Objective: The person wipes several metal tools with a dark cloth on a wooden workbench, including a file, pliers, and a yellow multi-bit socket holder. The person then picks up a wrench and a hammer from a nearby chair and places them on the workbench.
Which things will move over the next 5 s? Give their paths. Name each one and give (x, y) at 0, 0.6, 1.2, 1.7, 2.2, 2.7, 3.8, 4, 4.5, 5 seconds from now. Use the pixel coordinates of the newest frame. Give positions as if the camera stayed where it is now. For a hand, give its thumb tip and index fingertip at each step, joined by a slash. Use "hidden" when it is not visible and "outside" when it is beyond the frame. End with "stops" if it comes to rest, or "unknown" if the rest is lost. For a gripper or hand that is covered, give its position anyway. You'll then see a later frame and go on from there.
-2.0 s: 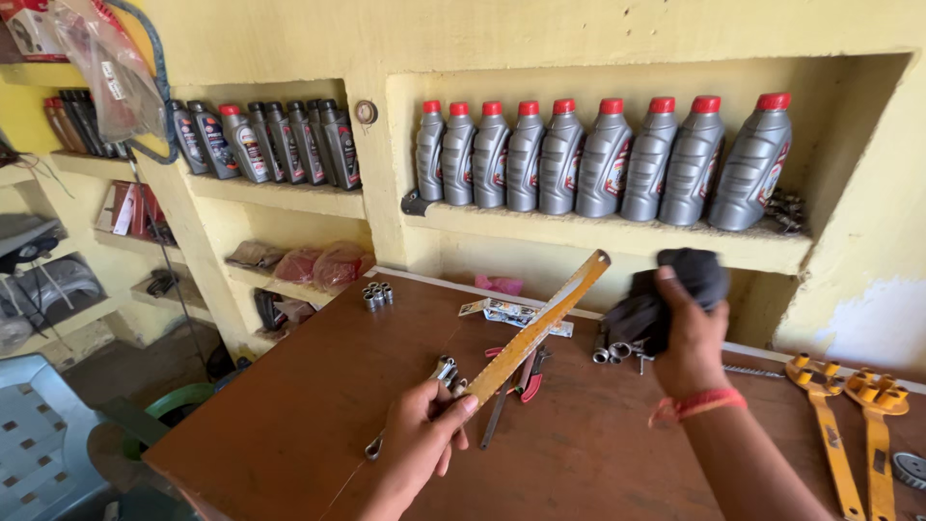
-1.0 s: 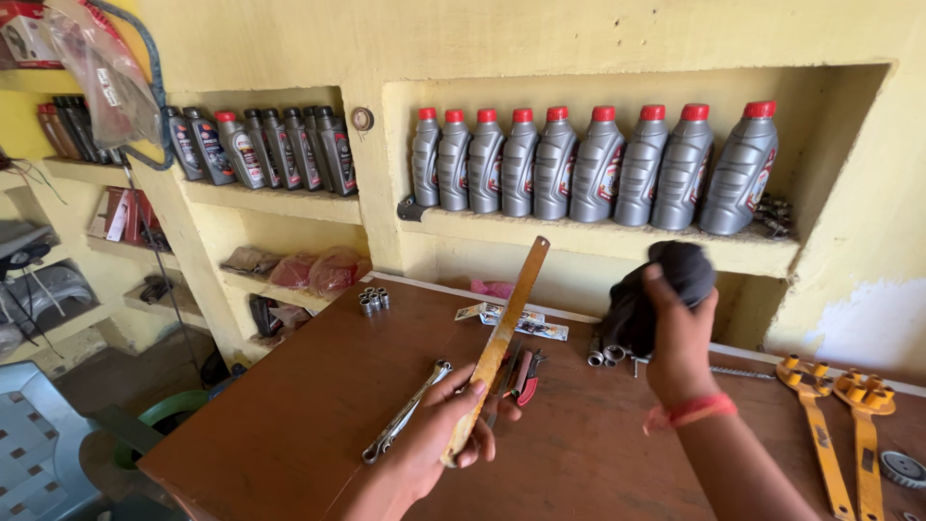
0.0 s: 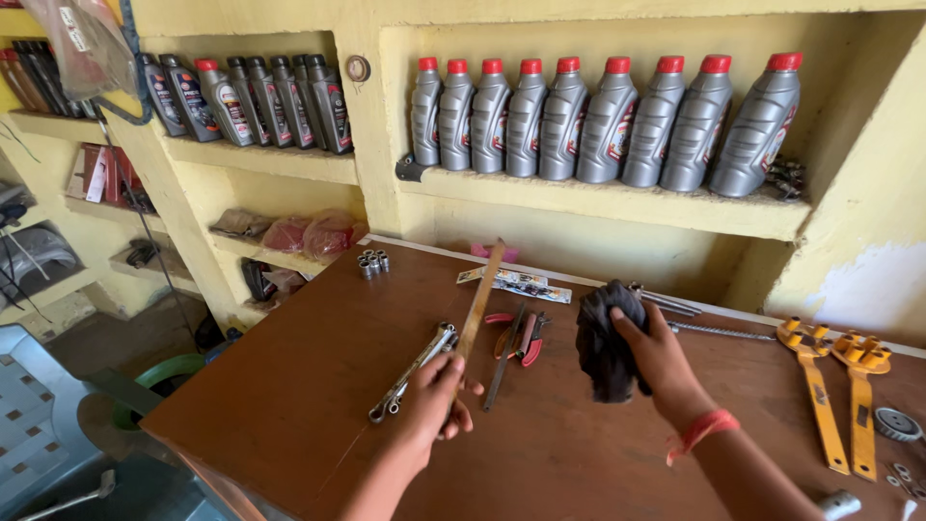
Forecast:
wide yellow hacksaw blade: (475, 318) (479, 379) (400, 464) (432, 431) (436, 401) (478, 375) (539, 370) (533, 382) (557, 411) (528, 422)
dark cloth: (609, 340) (549, 387) outside (591, 488) (528, 461) (515, 439) (688, 392) (679, 377) (700, 443) (580, 465)
left hand: (458, 361)/(470, 371) (453, 424)/(465, 425) (399, 511)/(393, 486) (427, 489)/(418, 463) (423, 454)/(421, 430) (468, 438)/(462, 415) (524, 419)/(522, 398) (520, 425)/(517, 405) (538, 462)/(537, 438) (507, 483)/(509, 450)
right hand: (614, 312)/(617, 302) (565, 398)/(561, 356) outside/(443, 486) (584, 509)/(578, 460) (519, 495)/(508, 440) (505, 475)/(492, 429) (669, 384)/(689, 369) (673, 372)/(682, 349) (680, 454)/(675, 410) (575, 509)/(560, 458)

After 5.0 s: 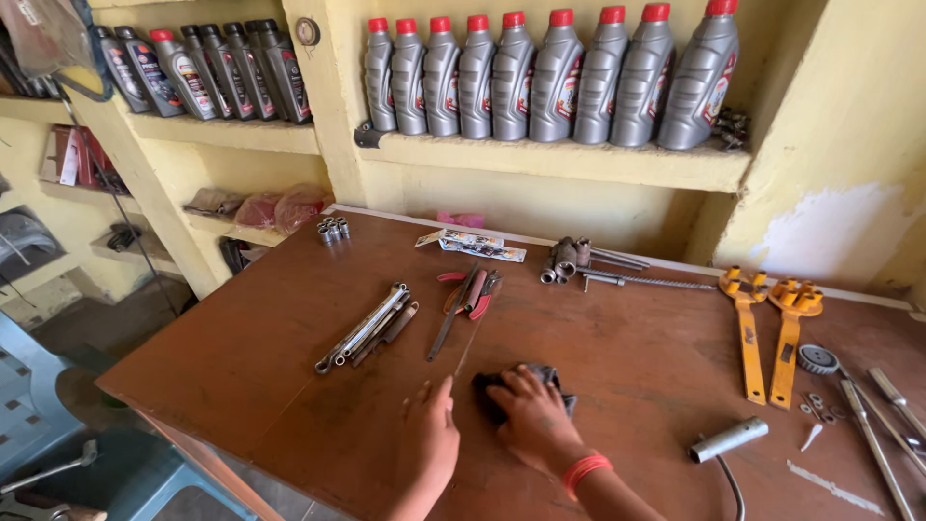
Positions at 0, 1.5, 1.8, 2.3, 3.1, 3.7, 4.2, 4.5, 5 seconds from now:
wide yellow hacksaw blade: (466, 355) (485, 349) stops
dark cloth: (518, 394) (680, 387) stops
thin grey metal blade: (451, 314) (451, 314) (459, 291) (459, 290) (495, 352) (494, 357) (487, 371) (479, 373) (486, 350)
reddish-brown metal tube: (475, 289) (475, 289) (475, 289) (467, 289) (534, 291) (542, 315) (535, 290) stops
left hand: (444, 408)/(446, 380) (459, 357)/(461, 358) (459, 317)/(448, 316) (454, 322)/(447, 316) (499, 360)/(495, 363) (498, 371)/(483, 362) (489, 376)/(485, 355) (484, 371)/(489, 352) (494, 408)/(487, 364)
right hand: (507, 429)/(496, 387) (531, 322)/(542, 321) (498, 310)/(506, 311) (464, 294)/(486, 298) (540, 297)/(548, 314) (544, 325)/(562, 325) (509, 361)/(493, 336) (506, 360)/(496, 331) (502, 353)/(495, 323)

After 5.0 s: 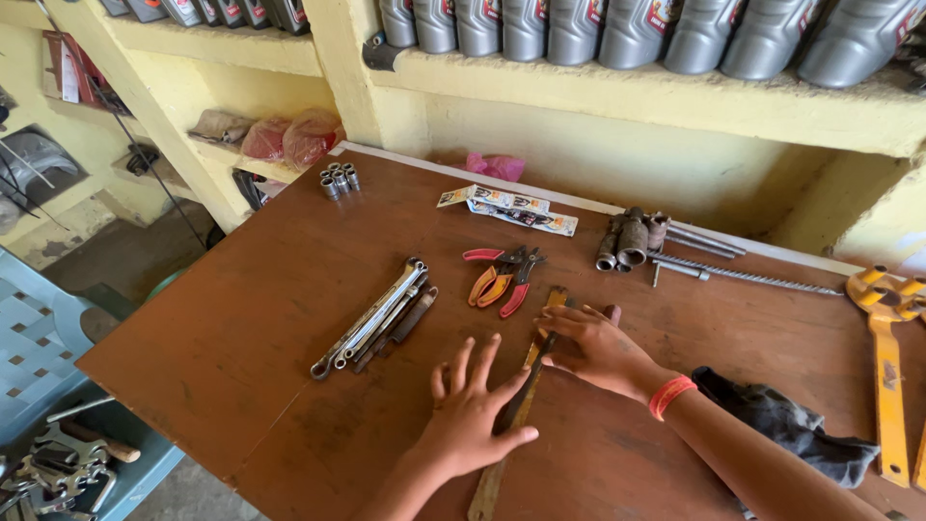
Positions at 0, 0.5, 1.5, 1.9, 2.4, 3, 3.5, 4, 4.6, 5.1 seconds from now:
thin grey metal blade: (527, 384) (523, 378) (547, 332) stops
red-handled pliers: (511, 269) (511, 269) (515, 265) (535, 312) (565, 396) (568, 398) (573, 388) stops
orange-handled pliers: (493, 281) (493, 281) (493, 281) (493, 281) (493, 281) (493, 281) (507, 269) (503, 281) (560, 326) (572, 394)
left hand: (532, 438)/(525, 375) (529, 433)/(524, 375) (478, 261)/(483, 255) (499, 328)/(491, 328) (534, 405)/(521, 404) (538, 396)/(515, 395) (504, 276)/(485, 271) (502, 287)/(491, 294) (524, 343)/(523, 345) (537, 398)/(529, 392)
right hand: (545, 362)/(538, 319) (550, 351)/(540, 326) (514, 273)/(539, 274) (540, 317)/(562, 323) (565, 394)/(600, 403) (570, 391)/(608, 408) (533, 291)/(547, 296) (510, 285)/(521, 299) (587, 334)/(600, 341) (598, 394)/(619, 412)

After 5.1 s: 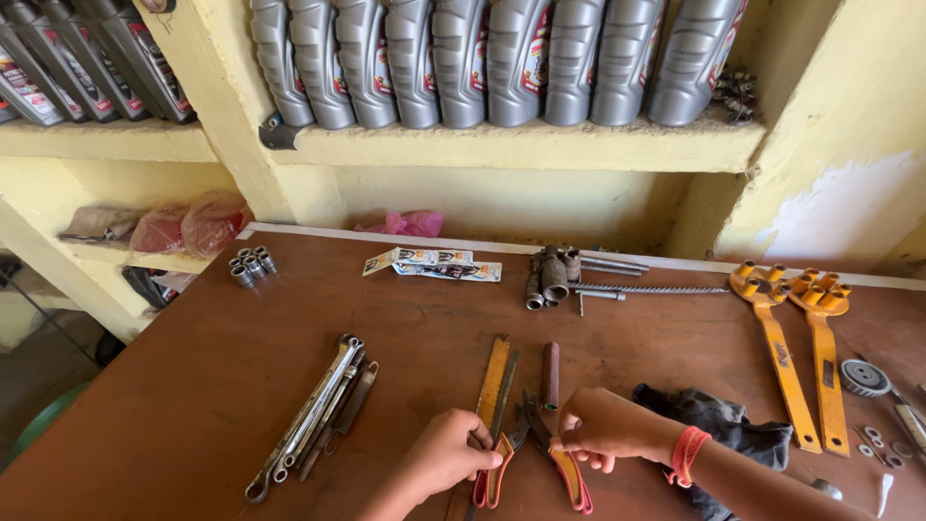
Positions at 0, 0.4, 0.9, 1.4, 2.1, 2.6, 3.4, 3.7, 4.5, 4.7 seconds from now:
reddish-brown metal tube: (550, 375) (550, 375) (550, 375) (550, 375) (550, 375) (550, 375) (548, 371) (538, 364) (461, 429) (465, 432)
red-handled pliers: (532, 439) (532, 439) (532, 439) (532, 439) (528, 428) (527, 418) (531, 430) stops
orange-handled pliers: (530, 449) (532, 457) (529, 466) (530, 475) stops
left hand: (497, 460)/(488, 455) (501, 473)/(495, 464) (526, 502)/(497, 444) (497, 479)/(491, 464) (491, 458)/(487, 434) (496, 450)/(489, 425) (486, 389)/(476, 390) (489, 388)/(479, 395) (476, 441)/(453, 426) (468, 422)/(453, 424)
right hand: (553, 441)/(576, 454) (551, 456)/(577, 464) (539, 461)/(561, 456) (548, 446)/(565, 443) (543, 449)/(561, 441) (543, 433)/(562, 426) (538, 364)/(565, 380) (527, 352)/(552, 376) (502, 377)/(526, 398) (508, 377)/(529, 398)

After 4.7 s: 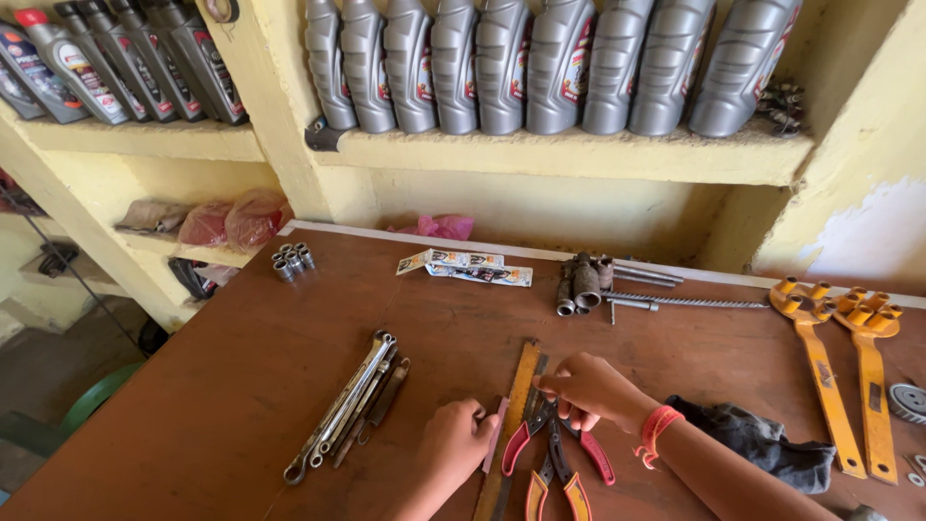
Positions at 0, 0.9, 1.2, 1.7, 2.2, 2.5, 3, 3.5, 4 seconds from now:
dark cloth: (752, 446) (718, 472) (724, 453) (724, 453) (724, 453) (724, 453) (706, 384) (642, 219) (621, 223)
reddish-brown metal tube: (495, 431) hidden hidden hidden hidden (510, 408) stops
yellow four-pin ring holder wrench: (822, 370) (822, 370) (822, 370) (820, 380) (813, 342) (691, 301) (640, 296) (641, 249) (620, 205)
left hand: (497, 422)/(481, 423) (628, 370)/(592, 369) (724, 355)/(688, 346) (777, 357)/(746, 364) (801, 342)/(805, 367) (680, 326)/(699, 353) (581, 288)/(629, 354) (574, 261)/(626, 309) (497, 221)/(485, 215)
right hand: (539, 380)/(559, 402) (690, 475)/(707, 422) (718, 418)/(733, 391) (797, 358)/(821, 354) (796, 304)/(811, 341) (729, 295)/(728, 322) (716, 381)/(698, 341) (662, 187)/(677, 181) (607, 201)/(599, 190)

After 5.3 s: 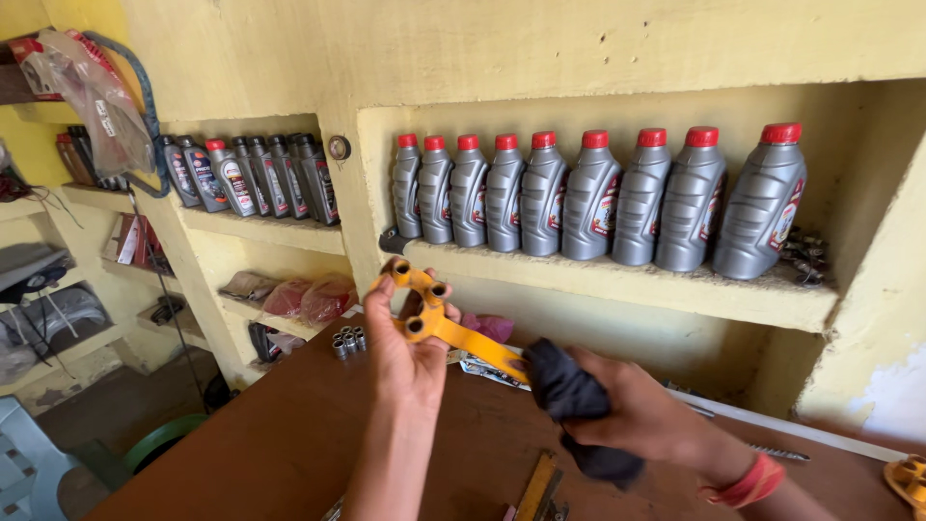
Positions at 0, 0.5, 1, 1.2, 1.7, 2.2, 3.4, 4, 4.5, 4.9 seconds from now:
dark cloth: (576, 405) (611, 436) (635, 437) (653, 418) (656, 373) (718, 366) (629, 397) (622, 365) (592, 411) (578, 394)
yellow four-pin ring holder wrench: (485, 349) (506, 351) (543, 360) (541, 365) (515, 387) (388, 369) (550, 420) (539, 404) (529, 406) (536, 382)
left hand: (387, 280)/(403, 270) (410, 279)/(425, 256) (509, 337)/(531, 322) (525, 344)/(534, 322) (495, 372)/(507, 354) (351, 357)/(366, 345) (540, 424)/(563, 404) (538, 415)/(550, 396) (526, 424)/(528, 402) (538, 418)/(527, 372)
right hand: (570, 432)/(547, 364) (597, 448)/(589, 408) (617, 437)/(604, 410) (639, 390)/(648, 371) (692, 319)/(676, 325) (763, 315)/(750, 327) (627, 368)/(615, 353) (604, 402)/(588, 351) (580, 425)/(582, 374) (580, 362)/(571, 357)

